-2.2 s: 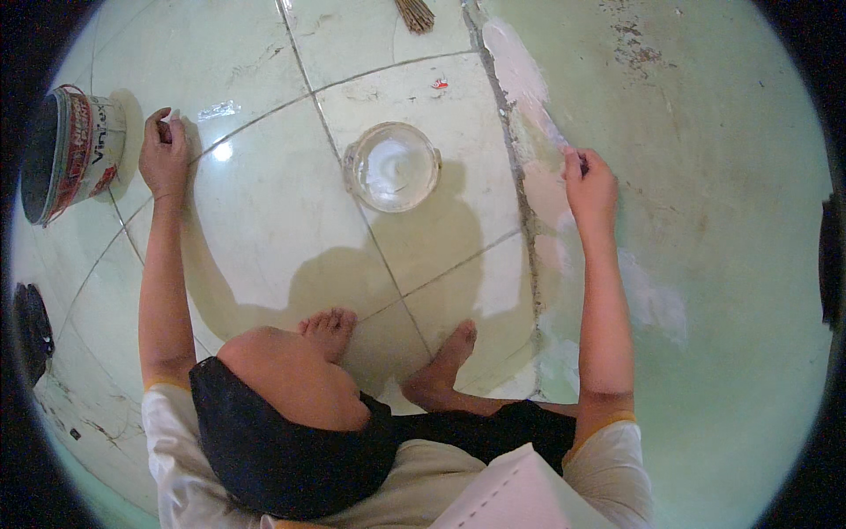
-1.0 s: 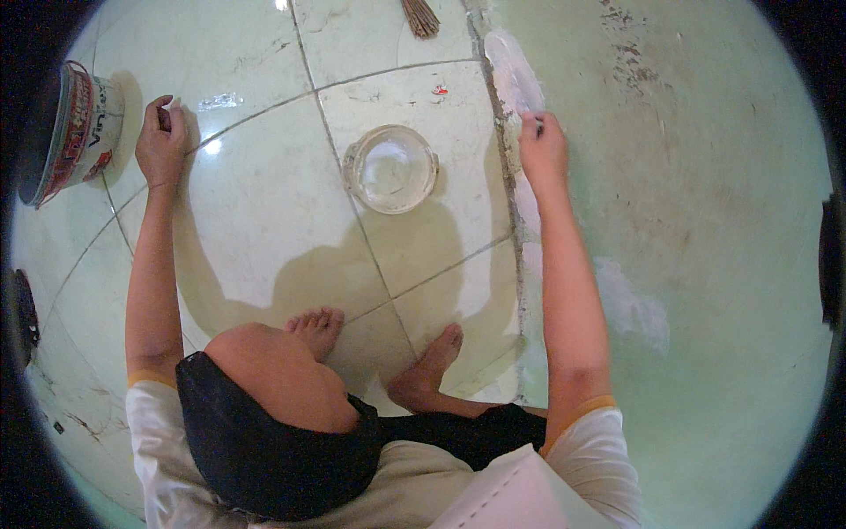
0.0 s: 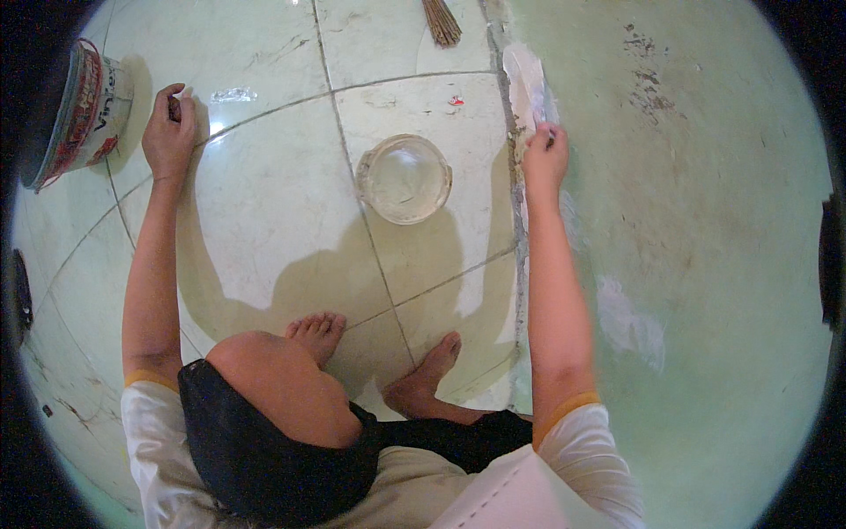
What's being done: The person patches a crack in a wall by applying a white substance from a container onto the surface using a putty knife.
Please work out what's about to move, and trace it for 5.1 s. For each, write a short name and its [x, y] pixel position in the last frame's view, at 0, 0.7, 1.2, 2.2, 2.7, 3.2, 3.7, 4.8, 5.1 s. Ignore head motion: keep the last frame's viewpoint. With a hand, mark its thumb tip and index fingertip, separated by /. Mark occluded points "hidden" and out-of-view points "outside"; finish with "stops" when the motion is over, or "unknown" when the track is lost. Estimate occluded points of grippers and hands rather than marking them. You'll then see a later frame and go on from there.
putty knife with dark handle: [545, 116] [518, 121] [516, 124] [539, 178] [553, 177] [557, 161] [552, 136] [637, 137] [646, 194]
right hand: [541, 126]/[543, 128] [515, 138]/[517, 138] [512, 138]/[515, 137] [544, 196]/[542, 196] [559, 193]/[559, 194] [561, 176]/[562, 178] [558, 154]/[561, 152] [634, 167]/[629, 168] [640, 216]/[633, 216]

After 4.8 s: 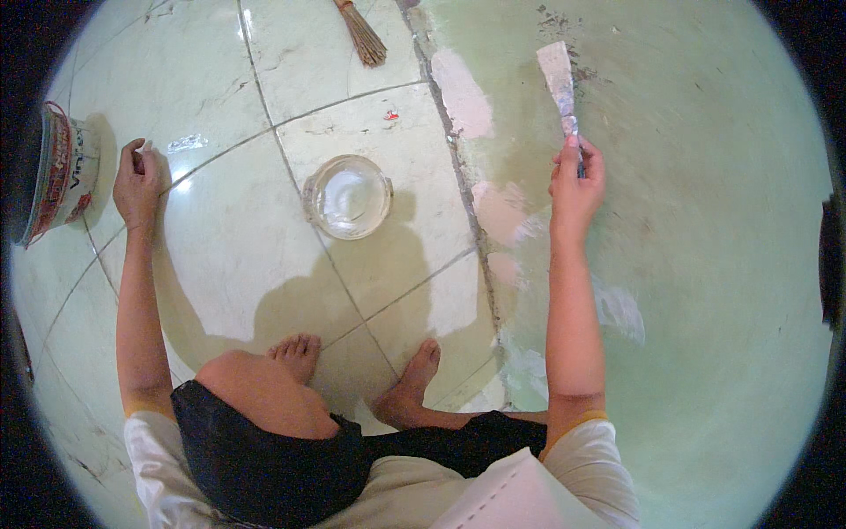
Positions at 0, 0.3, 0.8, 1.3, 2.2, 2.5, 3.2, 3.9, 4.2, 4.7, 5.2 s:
putty knife with dark handle: [567, 114] [588, 167] [589, 155] [579, 106] [587, 110] [590, 168] [575, 128] [378, 204] [379, 205] [378, 215] [382, 198]
left hand: [147, 149]/[143, 142] [146, 149]/[141, 143] [147, 150]/[142, 143] [145, 149]/[142, 144] [148, 150]/[144, 143] [147, 146]/[142, 141] [149, 147]/[144, 141] [204, 177]/[204, 169] [286, 206]/[294, 198] [303, 206]/[301, 186] [303, 209]/[303, 187]
right hand: [569, 143]/[566, 145] [585, 190]/[580, 191] [590, 180]/[582, 183] [582, 137]/[574, 148] [592, 144]/[583, 155] [591, 191]/[582, 197] [576, 158]/[572, 163] [394, 218]/[408, 211] [401, 212]/[410, 212] [407, 225]/[413, 212] [408, 192]/[405, 196]

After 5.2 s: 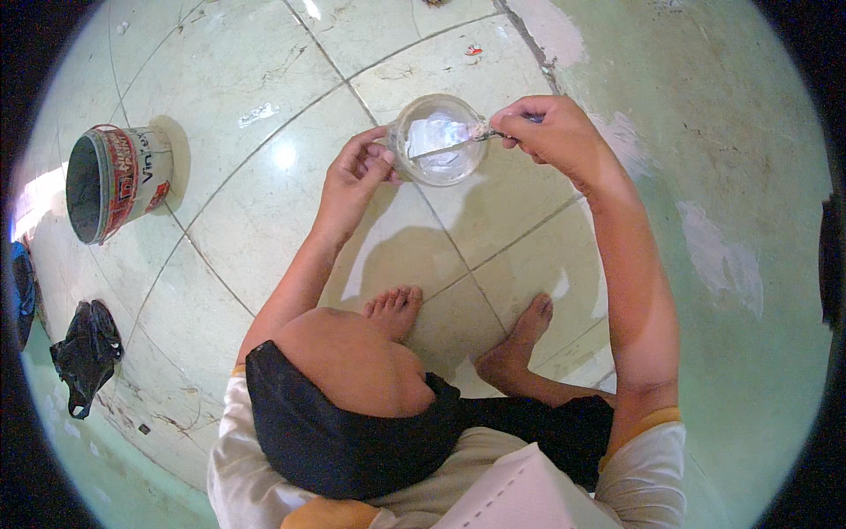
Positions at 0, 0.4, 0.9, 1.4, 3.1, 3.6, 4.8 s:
putty knife with dark handle: [473, 134] [486, 136] [488, 139] [510, 150] [673, 94] [665, 88] [677, 81]
left hand: [390, 154]/[388, 134] [393, 157]/[391, 133] [396, 157]/[394, 135] [395, 156]/[392, 135] [441, 300]/[447, 291] stops
right hand: [500, 124]/[500, 129] [526, 126]/[516, 135] [531, 133]/[518, 137] [551, 156]/[543, 163] [685, 135]/[671, 124] [678, 128]/[669, 126] [689, 130]/[676, 132]

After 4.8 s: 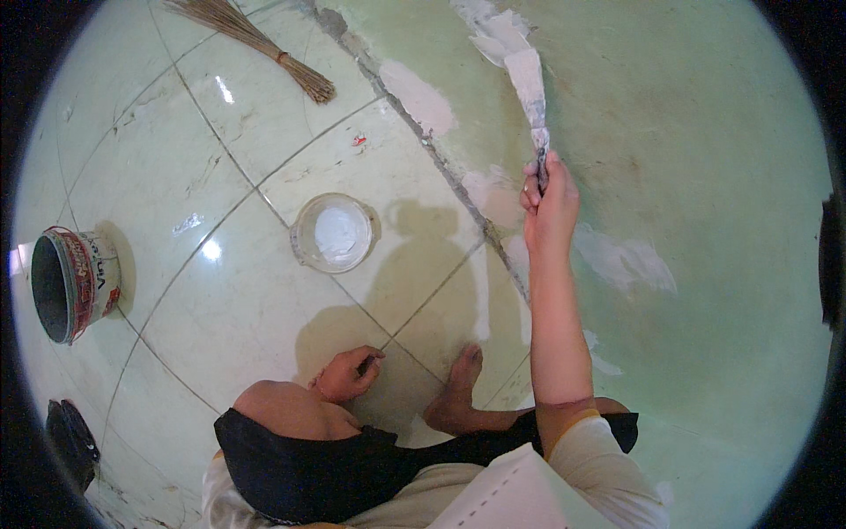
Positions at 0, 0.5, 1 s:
putty knife with dark handle: [537, 122] [561, 128] [523, 108]
right hand: [555, 162]/[543, 168] [572, 167]/[564, 174] [539, 132]/[532, 136]

